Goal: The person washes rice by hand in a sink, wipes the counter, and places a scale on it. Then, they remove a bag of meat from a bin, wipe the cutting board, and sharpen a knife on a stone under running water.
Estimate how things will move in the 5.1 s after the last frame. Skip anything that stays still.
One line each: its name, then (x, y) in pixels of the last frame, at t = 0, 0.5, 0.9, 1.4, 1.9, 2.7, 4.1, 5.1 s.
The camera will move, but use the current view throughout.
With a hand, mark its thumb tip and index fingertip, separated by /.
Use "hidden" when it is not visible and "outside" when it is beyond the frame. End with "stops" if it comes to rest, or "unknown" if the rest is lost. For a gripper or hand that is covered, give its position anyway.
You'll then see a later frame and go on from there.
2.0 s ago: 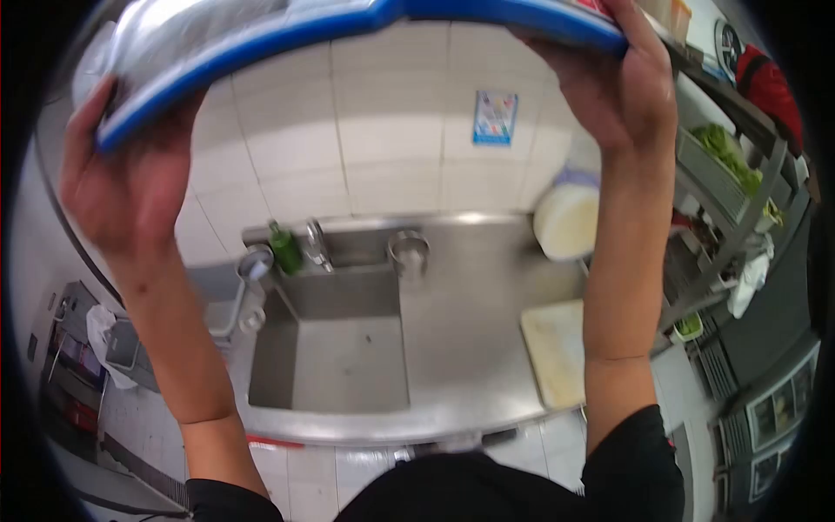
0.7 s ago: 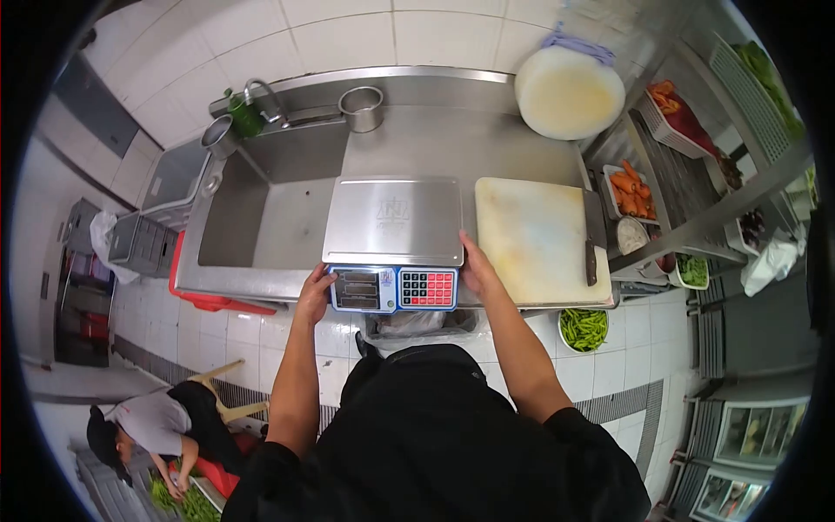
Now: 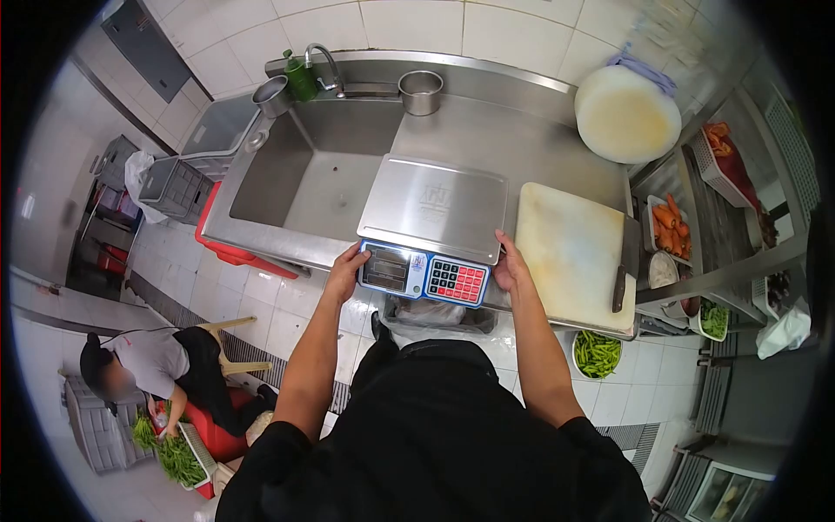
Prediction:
blue digital scale with steel platform: (429, 227) (431, 228) (425, 232) (400, 259) stops
left hand: (367, 253)/(369, 241) (369, 253)/(368, 241) (351, 254)/(348, 245) (369, 445)/(372, 447) (384, 435)/(386, 433) (412, 434)/(409, 439) stops
right hand: (498, 231)/(488, 233) (498, 232)/(488, 235) (519, 244)/(511, 247) (514, 401)/(519, 397) (456, 361)/(460, 351) (404, 290)/(408, 283) (416, 277)/(413, 272) (403, 303)/(404, 293)

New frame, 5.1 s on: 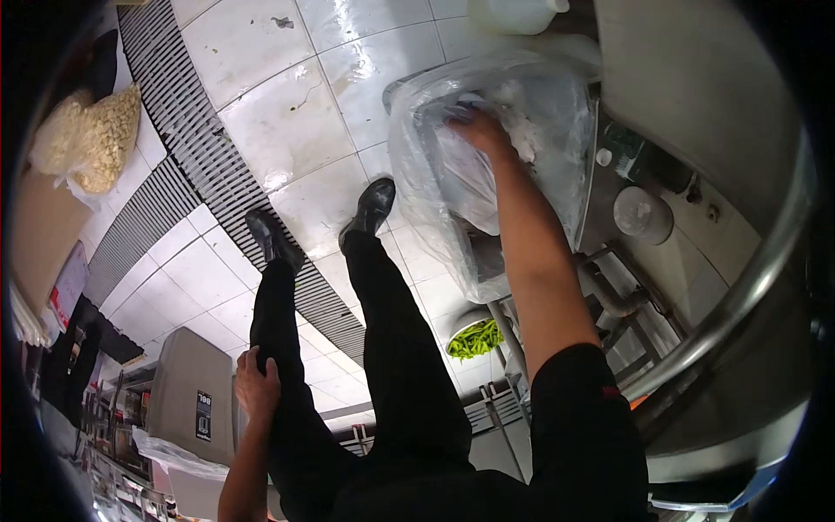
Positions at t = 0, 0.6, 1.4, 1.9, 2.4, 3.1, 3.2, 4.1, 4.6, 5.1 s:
white plastic bag of meat: (470, 183) (476, 187) (482, 177) (479, 175) (475, 163) (475, 172) (476, 171) (496, 208) outside outside
left hand: (269, 361)/(254, 348) (274, 360)/(259, 348) (266, 358)/(253, 342) (267, 358)/(254, 345) (266, 357)/(252, 343) (265, 360)/(254, 346) (265, 359)/(253, 345) (253, 367)/(237, 347) outside unknown
right hand: (458, 114)/(473, 101) (503, 202)/(516, 202) (498, 217)/(502, 213) (518, 202)/(522, 204) (524, 147)/(523, 149) (503, 211)/(498, 210) (502, 214)/(497, 212) (514, 262)/(515, 254) outside unknown

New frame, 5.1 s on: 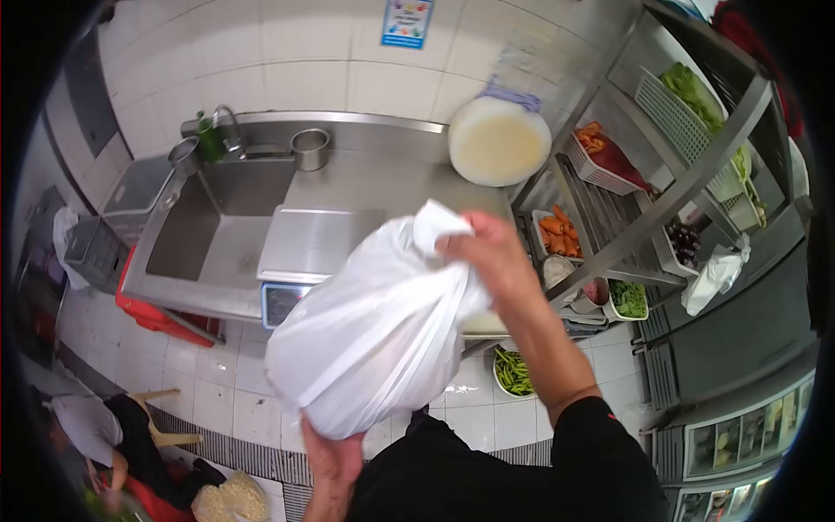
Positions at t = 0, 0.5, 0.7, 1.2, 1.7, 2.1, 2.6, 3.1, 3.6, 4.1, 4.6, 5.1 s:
white plastic bag of meat: (372, 326) (487, 184) stops
small steel mixing bowl: hidden hidden hidden hidden hidden hidden hidden hidden (570, 324) (629, 339) (641, 337) (642, 333)
perforated steel colander: hidden hidden hidden hidden hidden hidden hidden hidden (541, 330) (547, 363) (557, 377) (549, 379)
large steel basin: hidden hidden hidden hidden hidden (543, 315) (543, 315) (533, 310) (544, 337) (548, 366) (555, 382) (541, 398)
left hand: (300, 409)/(324, 382) (467, 214)/(459, 217) (471, 283)/(467, 284) (467, 336)/(466, 337) (511, 356)/(506, 356) (557, 370)/(548, 368) (559, 349)/(552, 355) (521, 303)/(514, 307) (531, 329)/(529, 328) (542, 351)/(541, 347) (551, 361)/(552, 360) (534, 371)/(532, 371)
right hand: (438, 242)/(433, 236) (504, 156)/(509, 163) (506, 188)/(509, 191) (552, 373)/(548, 383) (537, 460)/(531, 462) (563, 445)/(558, 446) (587, 449)/(582, 450) (541, 480)/(536, 483) (579, 383)/(573, 384) (588, 365)/(595, 368) (598, 380)/(596, 383) (609, 375)/(608, 378)

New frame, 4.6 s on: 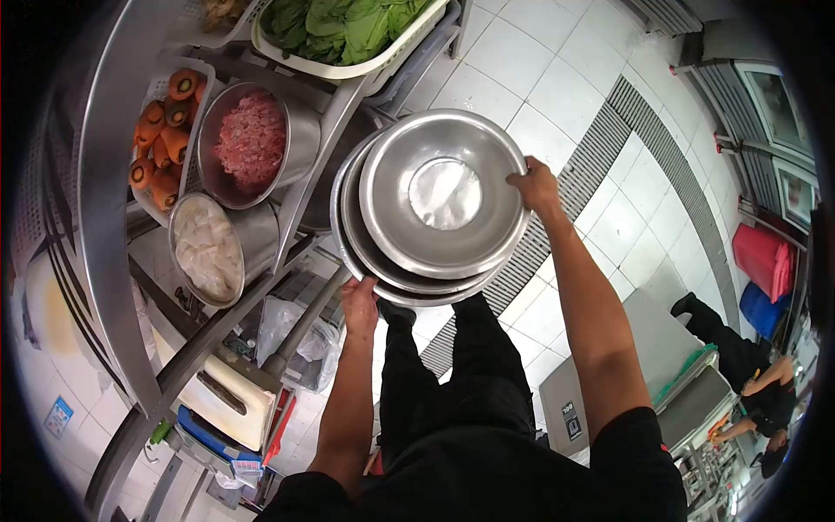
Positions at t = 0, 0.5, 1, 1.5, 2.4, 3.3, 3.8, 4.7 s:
small steel mixing bowl: (444, 193) (435, 161) (295, 190) (295, 190) hidden hidden hidden hidden
perforated steel colander: (411, 279) (415, 263) (404, 273) (431, 217) (462, 127) (247, 408) (134, 391) (141, 385)
large steel basin: (411, 296) (416, 333) (409, 354) (408, 316) (338, 196) stops
left hand: (372, 274)/(371, 273) (368, 312)/(370, 307) (360, 341)/(363, 336) (364, 337)/(366, 328) (366, 274)/(372, 265) (247, 471)/(248, 457) (149, 420)/(146, 411) (247, 478)/(241, 465)
right hand: (510, 175)/(518, 170) (524, 152)/(531, 151) (407, 191)/(418, 175) (483, 162)/(482, 142) (522, 131)/(529, 94) outside (427, 425)/(429, 411) (366, 383)/(375, 380)

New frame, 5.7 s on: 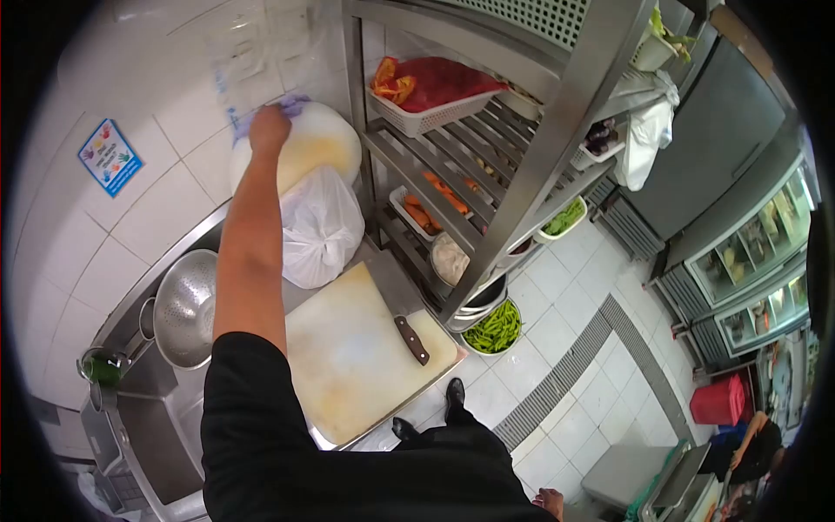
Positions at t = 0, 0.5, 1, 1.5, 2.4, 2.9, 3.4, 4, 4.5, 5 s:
purple cloth: (277, 115) (212, 109) (324, 331) (351, 332) (401, 339) (420, 351) (356, 358) (375, 350) (356, 350) (270, 121)
cleaver with brown handle: (397, 307) (397, 307) (397, 303) (429, 311) (510, 338) (423, 334) (456, 370) (450, 354) (490, 332) (510, 349)
left hand: (283, 111)/(279, 106) (155, 84)/(163, 80) (319, 334)/(302, 319) (372, 359)/(364, 348) (433, 356)/(429, 344) (418, 350)/(435, 327) (352, 371)/(363, 340) (360, 359)/(373, 332) (375, 356)/(360, 342) (317, 156)/(289, 128)
right hand: (542, 486)/(540, 489) (501, 381)/(504, 382) (401, 337)/(405, 318) (447, 337)/(448, 330) (533, 366)/(529, 360) (466, 362)/(455, 341) (499, 383)/(487, 364) (487, 365)/(486, 370) (515, 354)/(519, 357) (528, 376)/(530, 380)

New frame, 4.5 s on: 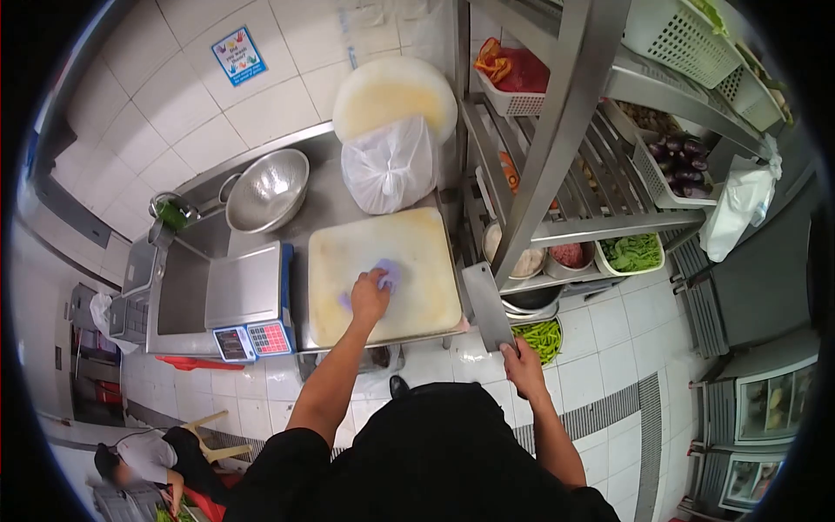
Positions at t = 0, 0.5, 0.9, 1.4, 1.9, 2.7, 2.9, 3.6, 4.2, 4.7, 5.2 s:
purple cloth: (380, 279) (378, 65) (377, 74) stops
cleaver with brown handle: (489, 311) (503, 341) (480, 317) (434, 180) (409, 204) (407, 137) (387, 217) (381, 186) (380, 251) (410, 256) (284, 347)
white plastic bag knot scrap: hidden hidden hidden hidden hidden hidden hidden (317, 190) (249, 214) hidden hidden
left hand: (386, 286)/(381, 268) (396, 98)/(381, 72) (379, 163)/(386, 158) (380, 180)/(385, 173) (372, 170)/(374, 167) (362, 183)/(363, 179) (341, 190)/(341, 182) (304, 192)/(309, 186) (229, 221)/(228, 213) (347, 383)/(327, 372) (332, 491)/(332, 487)
right hand: (503, 347)/(508, 354) (506, 376)/(507, 384) (473, 360)/(477, 365) (430, 207)/(440, 217) (418, 219)/(425, 224) (406, 169)/(413, 175) (401, 234)/(408, 236) (390, 206)/(395, 210) (392, 265)/(398, 269) (421, 278)/(427, 282) (292, 384)/(299, 382)

